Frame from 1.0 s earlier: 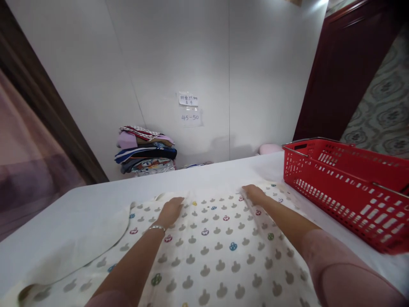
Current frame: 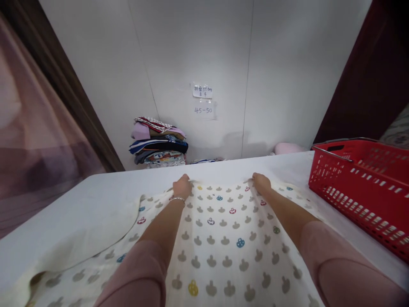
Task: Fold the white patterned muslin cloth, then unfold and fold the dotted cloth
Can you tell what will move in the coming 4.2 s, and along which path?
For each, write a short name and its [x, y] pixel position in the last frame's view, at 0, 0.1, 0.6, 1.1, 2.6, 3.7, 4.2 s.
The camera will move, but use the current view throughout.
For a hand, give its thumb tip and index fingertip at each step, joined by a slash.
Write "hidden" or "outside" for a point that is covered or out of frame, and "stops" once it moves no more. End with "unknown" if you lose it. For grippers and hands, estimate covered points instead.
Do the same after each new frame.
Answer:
white muslin cloth with mushroom pattern: [204, 249] [205, 249] [204, 246] [205, 243] [215, 257] outside outside
left hand: [186, 185]/[188, 182] [186, 188]/[189, 184] [200, 190]/[199, 190] [197, 186]/[197, 188] [167, 195]/[169, 195] [278, 277]/[263, 278] [269, 286]/[268, 287]
right hand: [256, 182]/[253, 180] [256, 184]/[252, 182] [247, 188]/[244, 187] [247, 184]/[245, 187] [277, 195]/[276, 193] [282, 290]/[269, 246] [279, 284]/[271, 251]

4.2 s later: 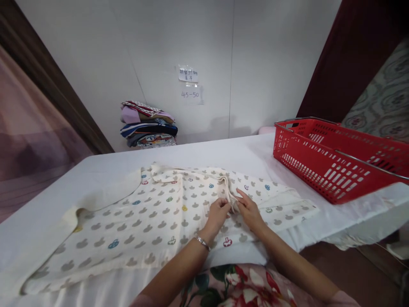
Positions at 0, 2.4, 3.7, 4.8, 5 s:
white muslin cloth with mushroom pattern: [181, 219] [180, 218] [191, 218] [191, 208] [192, 207]
right hand: [236, 203]/[235, 190] [237, 202]/[236, 191] [256, 194]/[247, 180] [264, 171]/[256, 166] [268, 153]/[261, 152]

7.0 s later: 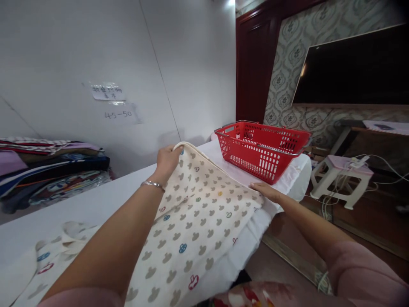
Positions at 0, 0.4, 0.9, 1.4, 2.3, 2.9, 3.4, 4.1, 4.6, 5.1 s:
white muslin cloth with mushroom pattern: [163, 239] [167, 228] [167, 226] [173, 229] [137, 282] [147, 285] [157, 275] [148, 282] [144, 286] [139, 288]
left hand: [182, 148]/[182, 152] [184, 138]/[183, 142] [184, 136]/[183, 140] [194, 145]/[193, 150] [211, 178]/[212, 176] [153, 217]/[155, 211] [109, 240]/[108, 226] [96, 244]/[97, 243] [87, 253]/[96, 249] [66, 263]/[78, 254]
right hand: [252, 184]/[249, 192] [256, 190]/[258, 198] [264, 192]/[263, 197] [263, 195]/[265, 199] [212, 179]/[207, 176] [229, 169]/[228, 166] unknown

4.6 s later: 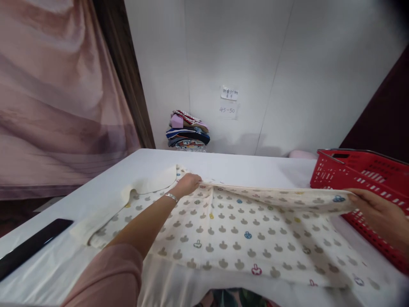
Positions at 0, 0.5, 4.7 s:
white muslin cloth with mushroom pattern: [219, 229] [219, 227] [221, 196]
right hand: [349, 198]/[345, 195] [356, 202]/[349, 200] [285, 176]/[287, 175]

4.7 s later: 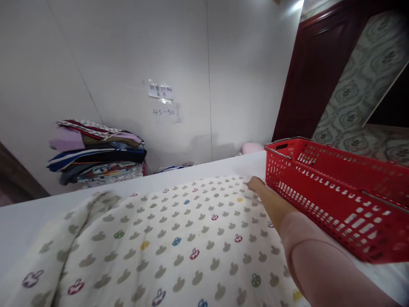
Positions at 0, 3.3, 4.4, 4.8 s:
white muslin cloth with mushroom pattern: [173, 243] outside [159, 283] [162, 276]
right hand: [244, 183]/[245, 180] outside [114, 241]/[112, 233] outside/[56, 291]

